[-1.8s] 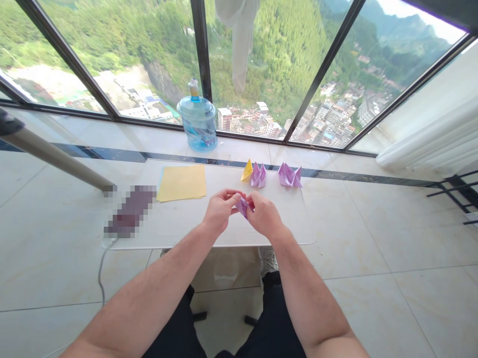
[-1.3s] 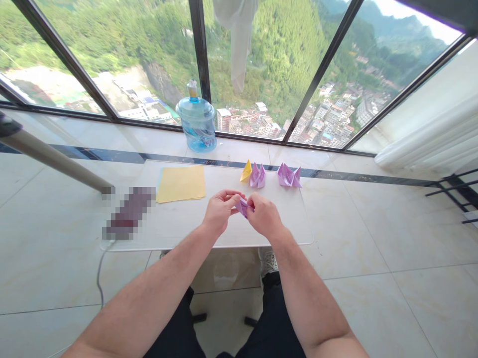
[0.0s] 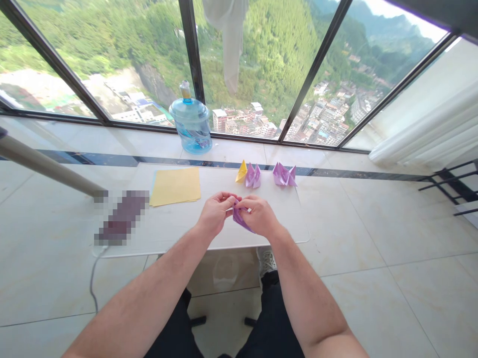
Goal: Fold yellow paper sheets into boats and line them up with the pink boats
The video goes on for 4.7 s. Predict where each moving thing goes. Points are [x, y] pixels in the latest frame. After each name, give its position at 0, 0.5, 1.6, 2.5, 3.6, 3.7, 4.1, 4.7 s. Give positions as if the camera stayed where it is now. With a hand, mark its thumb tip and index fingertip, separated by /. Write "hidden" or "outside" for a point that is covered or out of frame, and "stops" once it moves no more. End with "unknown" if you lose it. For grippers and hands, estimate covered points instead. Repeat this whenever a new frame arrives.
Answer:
purple paper boat: [239, 215] [242, 215] [240, 215] [235, 206] [230, 200] [230, 200] [231, 204] [232, 206]
left hand: [240, 197]/[236, 198] [239, 198]/[235, 199] [236, 194]/[231, 195] [237, 197]/[238, 195] [229, 197]/[231, 191] [229, 196]/[232, 191] [235, 204]/[232, 191] [233, 208]/[237, 205]

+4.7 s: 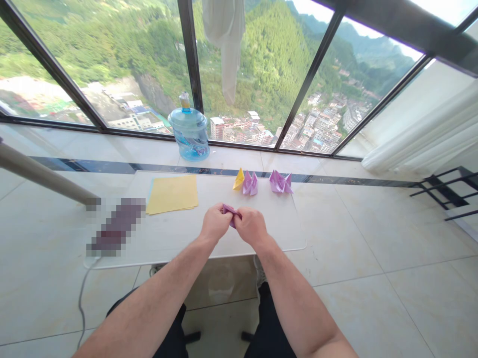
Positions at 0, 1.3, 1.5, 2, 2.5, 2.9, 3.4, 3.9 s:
purple paper boat: [231, 214] [249, 218] [273, 193] [274, 173] stops
left hand: [231, 215]/[234, 212] [240, 209]/[240, 205] [248, 208]/[245, 204] [253, 196]/[252, 191] [253, 196]/[253, 192] [252, 195]/[254, 193] [272, 191]/[276, 189] [271, 189]/[272, 193]
right hand: [237, 215]/[237, 221] [253, 232]/[254, 238] [265, 211]/[265, 217] [264, 192]/[263, 193] [277, 192]/[278, 190] [276, 192]/[275, 190] [276, 192]/[275, 195] [279, 193]/[276, 191]

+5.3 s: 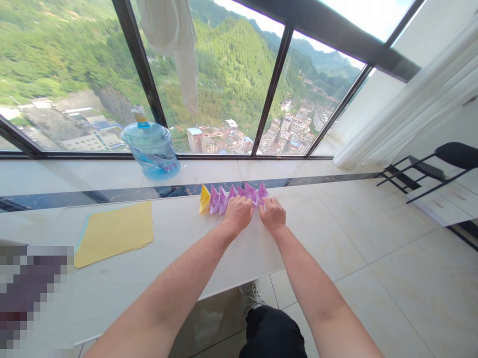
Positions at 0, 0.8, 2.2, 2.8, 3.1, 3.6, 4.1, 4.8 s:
left hand: [251, 209]/[250, 207] [247, 208]/[246, 206] [205, 210]/[207, 204] [205, 213]/[206, 206] [178, 231]/[183, 226] [132, 259]/[137, 245] [130, 252]/[131, 246] [127, 250]/[131, 249]
right hand: [262, 206]/[262, 201] [254, 207]/[256, 209] [234, 211]/[235, 210] [231, 215]/[233, 209] [214, 230]/[217, 238] [150, 247]/[154, 232] [151, 237]/[155, 228] [151, 239]/[157, 226]

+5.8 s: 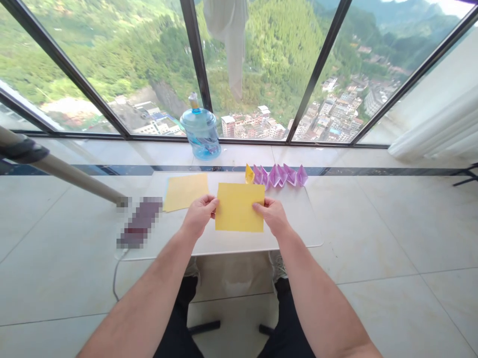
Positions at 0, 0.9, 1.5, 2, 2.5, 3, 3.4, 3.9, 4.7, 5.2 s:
yellow paper sheet: [240, 207] [228, 217] [236, 202] [235, 205] [233, 206] [232, 206] [233, 206] [238, 233] [233, 229] [232, 221]
left hand: [224, 200]/[220, 204] [215, 211]/[216, 206] [217, 206]/[216, 198] [221, 201]/[219, 202] [221, 201]/[219, 203] [221, 201]/[218, 203] [221, 201]/[219, 202] [233, 220]/[226, 222] [232, 202]/[230, 207] [233, 202]/[231, 208]
right hand: [252, 204]/[251, 202] [247, 213]/[246, 207] [252, 213]/[251, 199] [249, 206]/[250, 205] [249, 206]/[249, 205] [248, 207]/[249, 206] [248, 207]/[248, 205] [242, 214]/[243, 207] [243, 201]/[246, 208] [247, 198]/[249, 205]

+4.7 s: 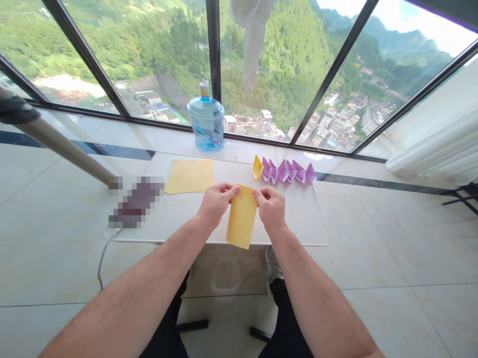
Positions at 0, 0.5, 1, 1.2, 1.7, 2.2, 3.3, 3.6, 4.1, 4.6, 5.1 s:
yellow paper sheet: [242, 216] [242, 208] [236, 205] [237, 216] [236, 219] [244, 203] [242, 214] stops
left hand: [244, 187]/[239, 194] [245, 188]/[239, 195] [241, 189]/[236, 197] [247, 199]/[241, 206] [248, 203]/[242, 208] [232, 195]/[226, 197] [237, 213]/[243, 210] [237, 213]/[242, 209] [239, 213]/[242, 208] [239, 212]/[242, 207] [242, 213]/[245, 209]
right hand: [254, 190]/[255, 198] [259, 186]/[259, 194] [254, 187]/[255, 189] [245, 199]/[247, 197] [248, 199]/[249, 203] [259, 189]/[260, 193] [251, 211]/[243, 209] [251, 212]/[242, 210] stops

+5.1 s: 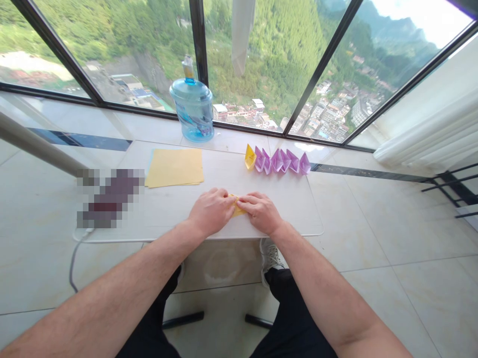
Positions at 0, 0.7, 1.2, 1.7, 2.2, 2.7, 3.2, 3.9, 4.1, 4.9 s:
yellow paper sheet: [237, 208] [236, 208] [238, 209] [238, 209] [238, 209] [238, 207] [242, 202] [245, 206] [245, 207] [246, 201]
left hand: [234, 206]/[237, 202] [235, 206]/[236, 202] [236, 204]/[235, 205] [236, 203]/[234, 204] [237, 203]/[235, 203] [236, 206]/[237, 205] [242, 211]/[240, 204] [242, 215]/[247, 200] stops
right hand: [244, 208]/[233, 205] [245, 209]/[234, 206] [246, 209]/[234, 207] [245, 208]/[234, 207] [245, 210]/[234, 208] [245, 209]/[235, 207] [248, 205]/[243, 202] [249, 204]/[241, 200] [249, 204]/[241, 196] [262, 198]/[254, 190]

